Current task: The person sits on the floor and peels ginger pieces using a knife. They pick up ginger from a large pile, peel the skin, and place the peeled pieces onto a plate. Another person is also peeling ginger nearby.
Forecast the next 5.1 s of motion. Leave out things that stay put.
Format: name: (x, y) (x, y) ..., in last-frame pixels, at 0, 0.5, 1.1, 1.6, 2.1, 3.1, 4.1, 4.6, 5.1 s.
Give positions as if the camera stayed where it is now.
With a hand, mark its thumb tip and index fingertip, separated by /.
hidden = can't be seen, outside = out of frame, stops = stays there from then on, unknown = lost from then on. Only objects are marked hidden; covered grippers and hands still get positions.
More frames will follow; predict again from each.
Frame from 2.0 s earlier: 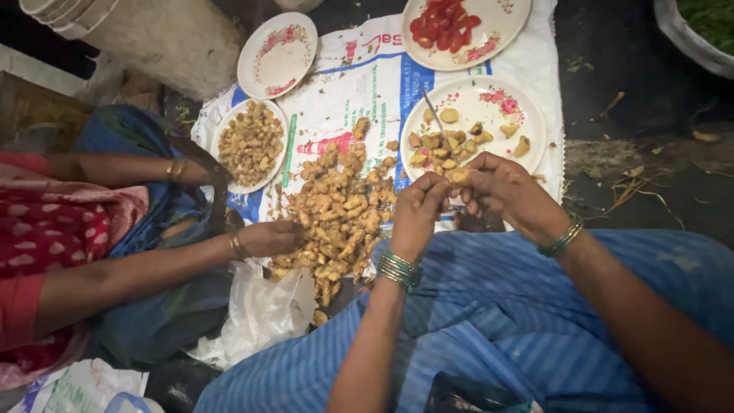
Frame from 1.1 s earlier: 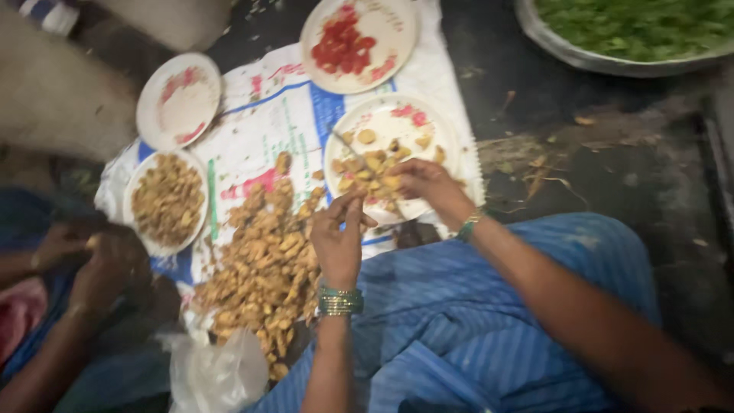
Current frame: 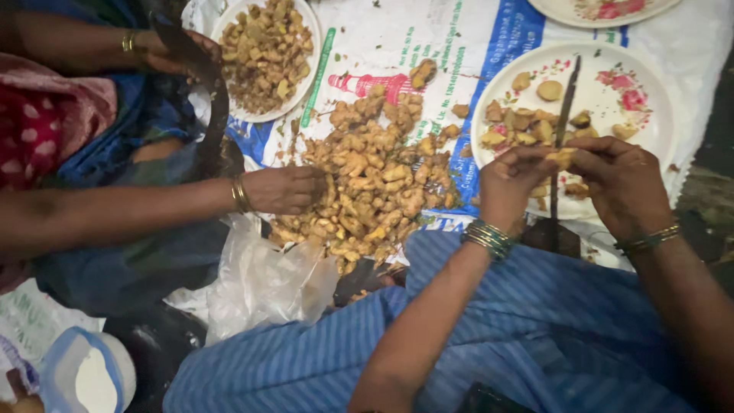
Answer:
small yellowish ginger piece: (560, 158) (571, 126) hidden hidden hidden hidden hidden hidden hidden
tan ginger piece: hidden hidden hidden (518, 154) (552, 123) (539, 139) hidden hidden hidden
left hand: (552, 162)/(549, 150) (554, 132)/(553, 121) (407, 172)/(404, 148) (522, 173)/(521, 133) (525, 133)/(522, 129) (528, 143)/(525, 127) (413, 175)/(417, 154) (393, 174)/(392, 167) (397, 160)/(398, 154)
right hand: (577, 153)/(573, 144) (586, 124)/(589, 112) (590, 162)/(585, 140) (541, 161)/(533, 147) (564, 130)/(566, 114) (567, 139)/(557, 123) (630, 146)/(636, 120) (624, 148)/(622, 127) (609, 159)/(604, 133)

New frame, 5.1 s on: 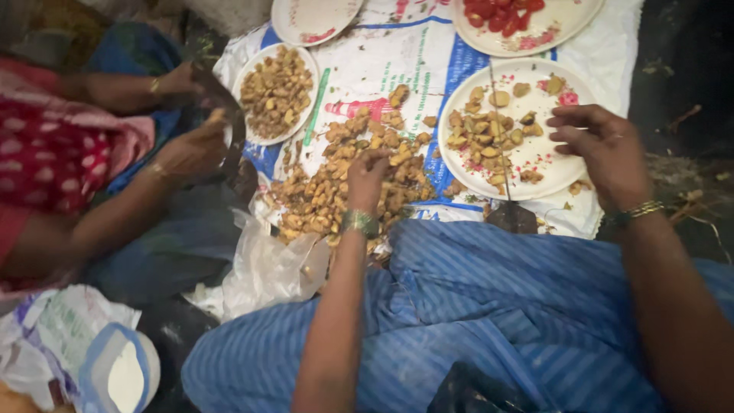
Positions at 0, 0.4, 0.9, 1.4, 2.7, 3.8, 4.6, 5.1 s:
slender ginger piece: hidden (510, 151) (514, 146) (510, 134) hidden hidden hidden hidden
left hand: (389, 159)/(389, 155) (488, 158)/(492, 149) (501, 150)/(500, 143) (504, 145)/(498, 129) (384, 158)/(388, 150) (496, 163)/(494, 154) (409, 167)/(398, 152) (467, 179)/(458, 150)
right hand: (558, 134)/(552, 115) (508, 158)/(503, 147) (524, 139)/(520, 133) (530, 138)/(524, 127) (555, 130)/(552, 115) (515, 155)/(509, 144) (552, 119)/(557, 95) (509, 158)/(504, 138)

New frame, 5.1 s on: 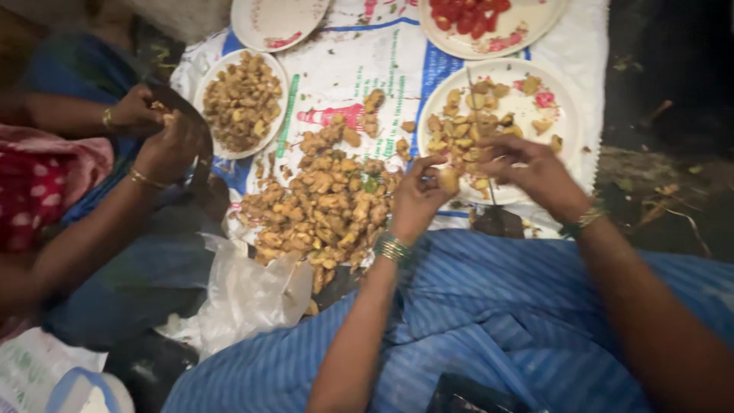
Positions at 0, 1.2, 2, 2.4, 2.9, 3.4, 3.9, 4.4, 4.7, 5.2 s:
knobby ginger piece: hidden hidden (462, 166) (490, 154) (574, 72) (543, 107) (520, 134) (488, 145) (486, 148) (488, 152)
left hand: (451, 188)/(441, 159) (418, 153)/(412, 133) (458, 178)/(455, 159) (491, 179)/(494, 146) (656, 156)/(675, 97) (530, 123)/(537, 132) (583, 195)/(585, 180) (481, 155)/(475, 138) (477, 151)/(478, 143) (477, 151)/(478, 146)
right hand: (493, 167)/(486, 147) (531, 123)/(540, 100) (479, 177)/(470, 162) (525, 142)/(515, 137) (588, 97)/(592, 86) (566, 117)/(572, 107) (526, 136)/(525, 123) (499, 144)/(500, 135) (502, 146)/(502, 141) (499, 146)/(505, 142)

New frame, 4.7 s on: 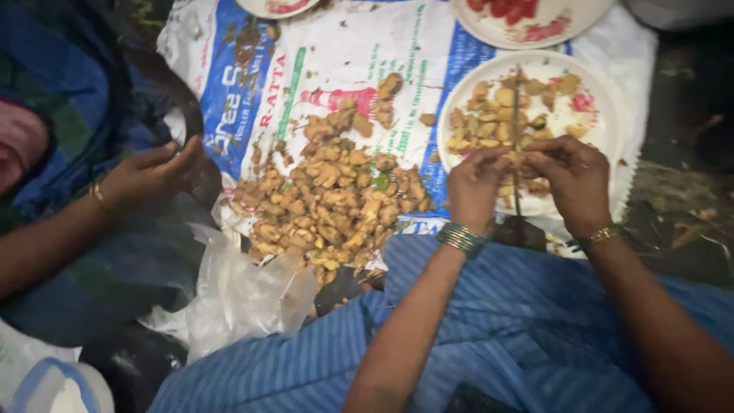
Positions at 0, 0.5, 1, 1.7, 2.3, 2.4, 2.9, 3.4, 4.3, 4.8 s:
knobby ginger piece: (515, 158) (515, 162) (520, 138) (481, 165) (508, 171) (507, 168) hidden hidden hidden hidden
thick brown ginger knob: (390, 86) (390, 86) (390, 86) (390, 86) (390, 86) (390, 86) (391, 113) (391, 136) (552, 260) (565, 257)
left hand: (505, 161)/(505, 152) (503, 160)/(505, 154) (496, 136)/(498, 129) (471, 169)/(467, 157) (491, 180)/(494, 172) (491, 177)/(494, 170) (421, 93)/(403, 62) (396, 146)/(397, 129) (499, 227)/(501, 222) (511, 233)/(514, 222)
right hand: (534, 158)/(534, 151) (528, 156)/(535, 153) (539, 142)/(542, 135) (541, 154)/(537, 142) (525, 184)/(518, 166) (521, 177)/(513, 164) (567, 144)/(570, 117) (568, 140)/(568, 117) (544, 242)/(520, 214) (548, 253)/(530, 211)

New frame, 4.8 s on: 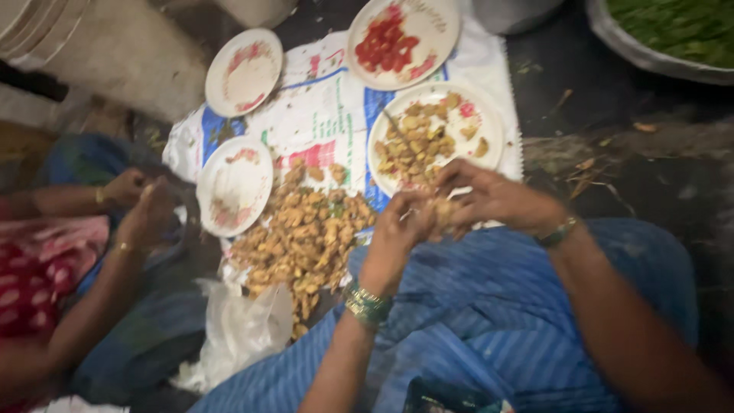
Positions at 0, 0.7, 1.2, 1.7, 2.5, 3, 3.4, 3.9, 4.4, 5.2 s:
thick brown ginger knob: (444, 213) (443, 206) (435, 188) (428, 173) (433, 156) (423, 160) (423, 167) (427, 159) hidden hidden
left hand: (424, 211)/(429, 203) (407, 215)/(410, 219) (545, 189)/(547, 166) (418, 190)/(406, 173) (433, 166)/(429, 159) (419, 172)/(415, 155) (434, 174)/(430, 162) (439, 163)/(435, 156) (320, 243)/(316, 227) (425, 189)/(421, 176)
right hand: (454, 220)/(438, 193) (442, 218)/(433, 207) (464, 191)/(447, 178) (444, 175)/(442, 164) (448, 156)/(444, 146) (448, 157)/(443, 151) (445, 168)/(439, 161) (446, 154)/(448, 145) (464, 153)/(464, 131) (440, 183)/(438, 166)

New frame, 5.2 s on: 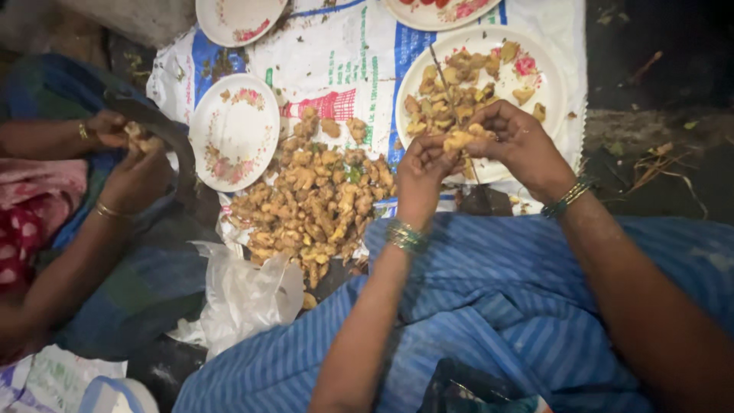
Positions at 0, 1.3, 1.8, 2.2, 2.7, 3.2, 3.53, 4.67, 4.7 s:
lobed ginger piece: (464, 139) (464, 126) (467, 92) hidden hidden hidden hidden hidden hidden
short brown ginger piece: (357, 128) (357, 128) (357, 128) (392, 134) (443, 142) (468, 125) (467, 96) (464, 127) (466, 126)
left hand: (452, 150)/(447, 133) (461, 134)/(457, 119) (448, 98)/(436, 85) (352, 131)/(350, 115) (424, 150)/(427, 133) (453, 135)/(449, 121) (449, 102)/(448, 92) (452, 139)/(445, 127) (452, 138)/(446, 126)
right hand: (473, 144)/(471, 122) (478, 130)/(475, 117) (484, 97)/(485, 82) (505, 82)/(512, 57) (467, 142)/(461, 118) (477, 128)/(473, 117) (473, 101)/(473, 86) (472, 129)/(466, 117) (472, 129)/(466, 117)

